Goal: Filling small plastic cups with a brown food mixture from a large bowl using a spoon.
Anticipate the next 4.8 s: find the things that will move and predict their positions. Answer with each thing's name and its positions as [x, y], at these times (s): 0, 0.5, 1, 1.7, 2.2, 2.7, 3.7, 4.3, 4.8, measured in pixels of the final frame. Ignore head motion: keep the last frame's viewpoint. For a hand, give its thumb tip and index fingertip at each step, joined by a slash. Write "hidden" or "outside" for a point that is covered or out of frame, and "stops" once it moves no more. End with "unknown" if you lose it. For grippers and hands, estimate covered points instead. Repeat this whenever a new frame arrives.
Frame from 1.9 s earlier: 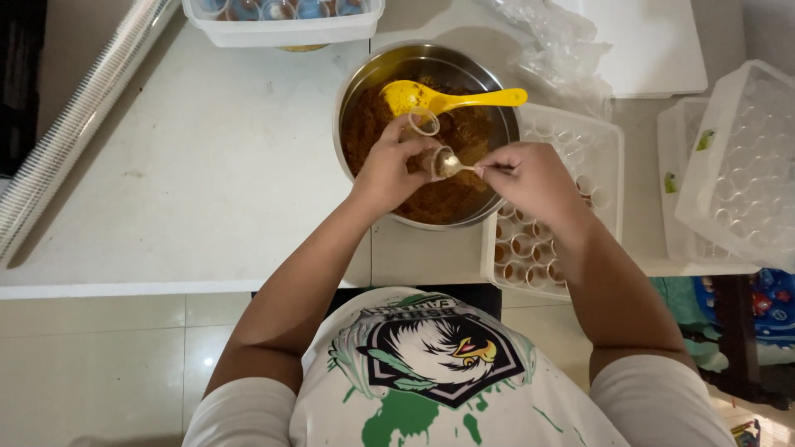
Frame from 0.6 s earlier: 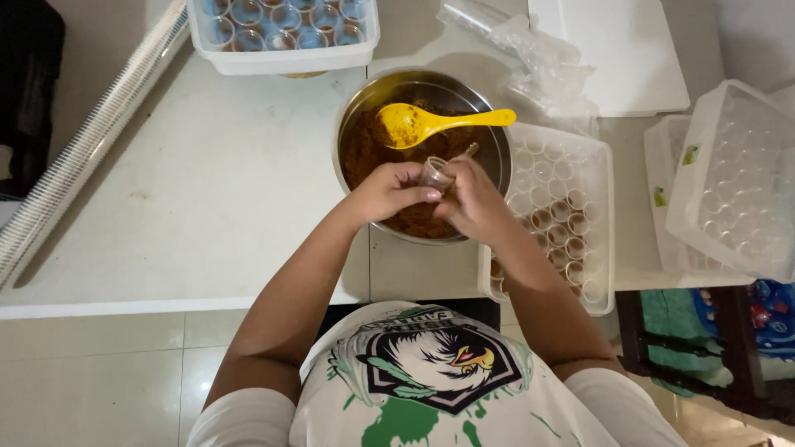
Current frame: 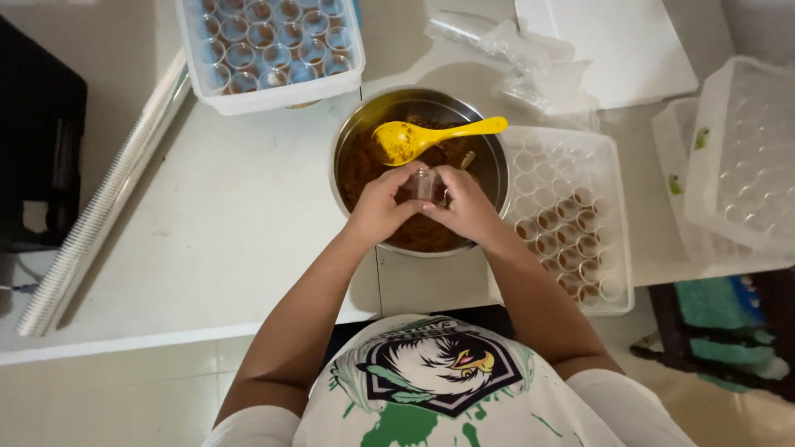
small metal spoon: [462, 166] [466, 167] [456, 183] [460, 170] stops
small clear plastic cup: [425, 194] [418, 187] [458, 159] [556, 153] [601, 207] [601, 201] hidden hidden hidden
small clear plastic cup: [425, 180] [415, 177] [426, 187] [406, 174] [405, 172] [402, 171] [419, 170] [396, 154] [386, 145]
small clear plastic cup: hidden hidden hidden hidden hidden hidden [437, 191] [421, 170] [411, 160]
left hand: [428, 208]/[423, 167] [423, 200]/[416, 166] [429, 209]/[430, 182] [409, 192]/[419, 179] [408, 190]/[420, 178] [405, 189]/[418, 178] [429, 213]/[435, 185] [424, 192]/[418, 164] [419, 182]/[407, 154]
right hand: [422, 205]/[431, 172] [419, 206]/[432, 172] [480, 162]/[480, 159] [565, 164]/[559, 158] [601, 201]/[597, 203] [605, 190]/[599, 191] [443, 176]/[437, 165] [462, 176]/[461, 175] [472, 192]/[463, 190]

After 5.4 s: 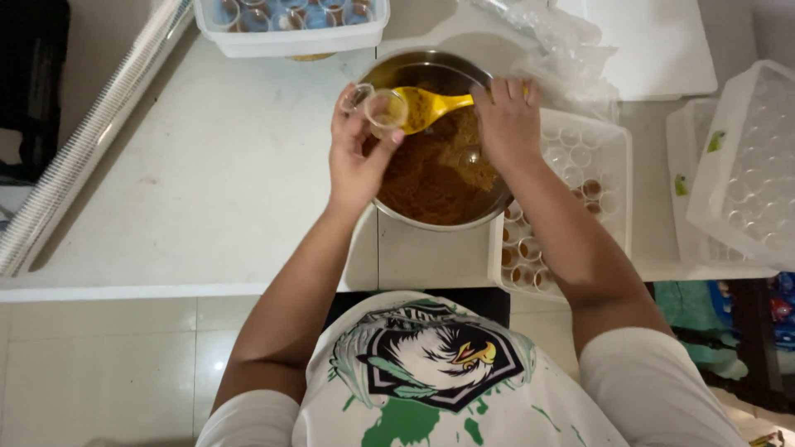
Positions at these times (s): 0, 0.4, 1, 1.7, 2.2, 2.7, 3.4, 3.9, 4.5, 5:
yellow plastic serving spoon: [447, 103] [441, 100] [456, 130] [482, 89] [422, 95] [441, 92] [452, 122] [456, 109] [436, 82] [436, 82]
small metal spoon: [476, 147] [476, 147] [476, 147] [476, 147] [476, 147] [476, 147] [476, 147] [476, 147] [469, 127] [475, 131]
small clear plastic cup: [385, 110] [362, 107] [370, 110] [375, 109] [372, 109] [367, 101] [369, 104] [368, 106] [372, 107] [391, 116]
left hand: [399, 132]/[385, 100] [379, 129]/[368, 98] [387, 134]/[375, 101] [390, 135]/[380, 103] [386, 136]/[377, 99] [381, 130]/[375, 97] [383, 131]/[376, 99] [382, 133]/[375, 98] [382, 134]/[376, 100] [396, 142]/[390, 104]
right hand: [480, 111]/[478, 93] [467, 110]/[468, 87] [491, 140]/[479, 133] [523, 106]/[523, 99] [450, 104]/[443, 91] [466, 101]/[467, 93] [486, 133]/[477, 124] [506, 126]/[500, 117] [476, 116]/[473, 116] [504, 130]/[496, 122]

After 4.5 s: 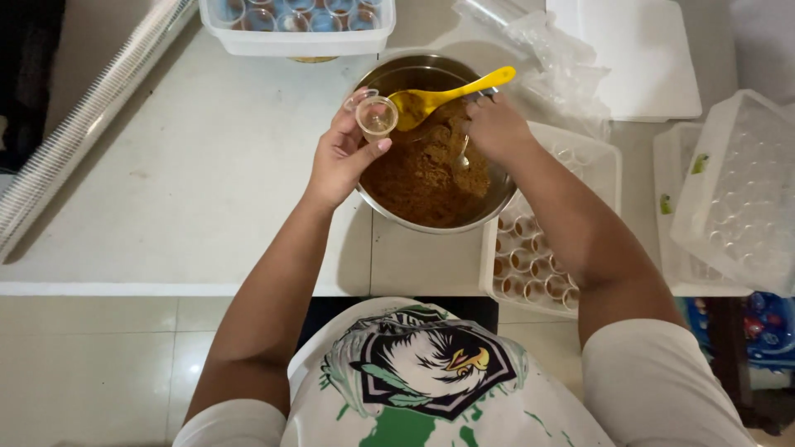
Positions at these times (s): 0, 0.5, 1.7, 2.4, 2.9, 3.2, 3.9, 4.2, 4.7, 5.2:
small metal spoon: [466, 143] [468, 144] [498, 156] [466, 144] [494, 156] [506, 138] [474, 165] [486, 170] [486, 172] [478, 176]
small clear plastic cup: [364, 101] [372, 105] [390, 121] [395, 126] [410, 127] [400, 120] [404, 129] [402, 129] [419, 138] [407, 125]
small clear plastic cup: [376, 117] [394, 127] [416, 147] [423, 149] [421, 153] [420, 154] [424, 163] [425, 162] [426, 174] [421, 153]
left hand: [385, 144]/[381, 111] [398, 153]/[394, 115] [410, 169]/[410, 141] [418, 172]/[411, 141] [425, 178]/[425, 146] [417, 178]/[418, 143] [416, 182]/[415, 155] [413, 182]/[415, 155] [421, 199]/[428, 168] [421, 180]/[421, 149]
right hand: [473, 132]/[469, 132] [500, 147]/[492, 139] [500, 159]/[503, 161] [469, 149]/[468, 149] [499, 156]/[496, 158] [501, 141]/[503, 145] [465, 173]/[464, 168] [476, 172]/[477, 170] [486, 170]/[483, 172] [481, 173]/[478, 179]

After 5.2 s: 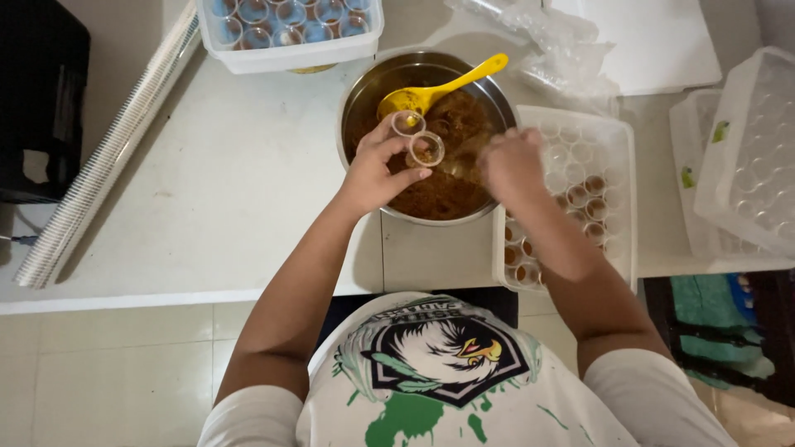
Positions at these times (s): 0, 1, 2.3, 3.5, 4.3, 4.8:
small metal spoon: [472, 166] [494, 150] hidden hidden hidden hidden
small clear plastic cup: [407, 124] [419, 137] [427, 161] [420, 157] [424, 147] [436, 140]
small clear plastic cup: [425, 150] [434, 163] [425, 173] [419, 165] [423, 174] [418, 180]
left hand: [427, 177]/[424, 146] [430, 188]/[430, 161] [420, 191]/[422, 146] [421, 179]/[414, 136] [420, 197]/[425, 161] [417, 198]/[424, 164]
right hand: [493, 163]/[490, 170] [503, 145]/[503, 143] [421, 191]/[435, 150] [421, 186]/[425, 159] [441, 168]/[439, 157] [458, 149]/[457, 142]

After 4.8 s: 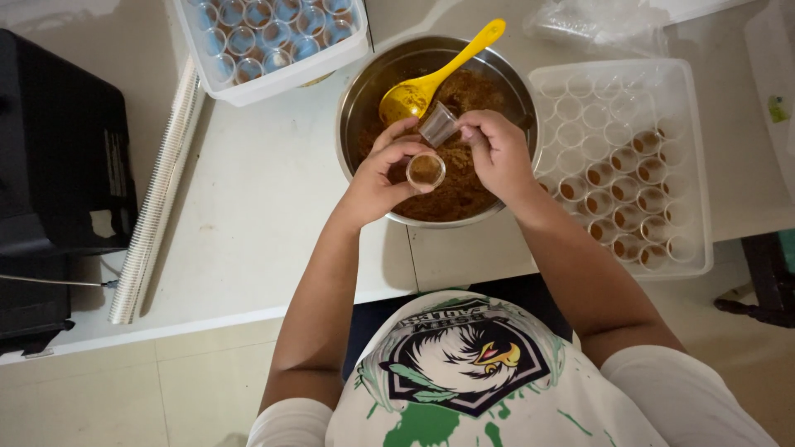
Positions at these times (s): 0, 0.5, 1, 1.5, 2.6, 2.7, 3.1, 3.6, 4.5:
small metal spoon: hidden hidden hidden hidden [459, 137] [451, 142] [452, 142] [455, 148] [444, 153]
small clear plastic cup: [439, 124] [433, 129] [442, 130] [415, 132] [389, 125] [387, 129] [389, 127] [389, 130] [400, 135]
small clear plastic cup: [425, 171] [433, 176] [416, 153] [434, 171] [425, 143] [425, 144] [425, 148] [426, 152] [425, 155]
left hand: [428, 190]/[428, 154] [432, 196]/[439, 159] [420, 170]/[416, 136] [430, 196]/[437, 159] [433, 167]/[415, 138] [432, 166]/[416, 137] [427, 170]/[418, 136] [428, 173]/[425, 140] [427, 180]/[429, 144]
right hand: [465, 129]/[461, 122] [438, 151]/[441, 136] [437, 150]/[448, 104] [436, 147]/[426, 115] [494, 137]/[487, 142] [474, 149]/[475, 147] [470, 151]/[469, 143] [476, 149]/[472, 149] [474, 165]/[462, 157]

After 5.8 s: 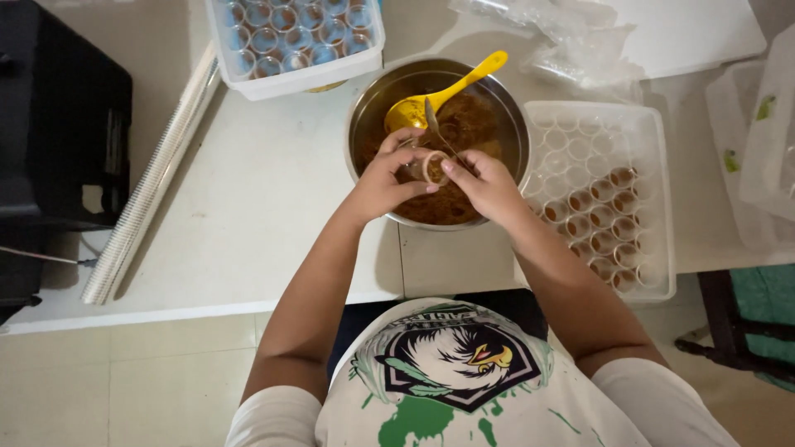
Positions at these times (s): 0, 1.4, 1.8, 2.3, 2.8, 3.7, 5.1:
small metal spoon: [443, 138] [407, 184] [454, 95] [466, 106] [447, 133] [442, 151] [442, 154]
small clear plastic cup: [411, 148] [407, 161] [417, 168] [425, 174] [435, 198] [435, 193] [435, 191]
small clear plastic cup: [434, 168] [421, 143] [468, 122] [471, 138] [451, 158] [428, 154] [432, 154]
left hand: [431, 191]/[434, 156] [429, 182]/[372, 98] [429, 189]/[411, 114] [431, 191]/[433, 160] [434, 216]/[448, 187] [427, 210]/[446, 181] [433, 215]/[448, 183]
right hand: [446, 166]/[449, 172] [427, 176]/[434, 167] [473, 131]/[478, 133] [481, 139]/[494, 151] [460, 159]/[466, 164] [481, 173]/[454, 146] [485, 147]/[451, 142]

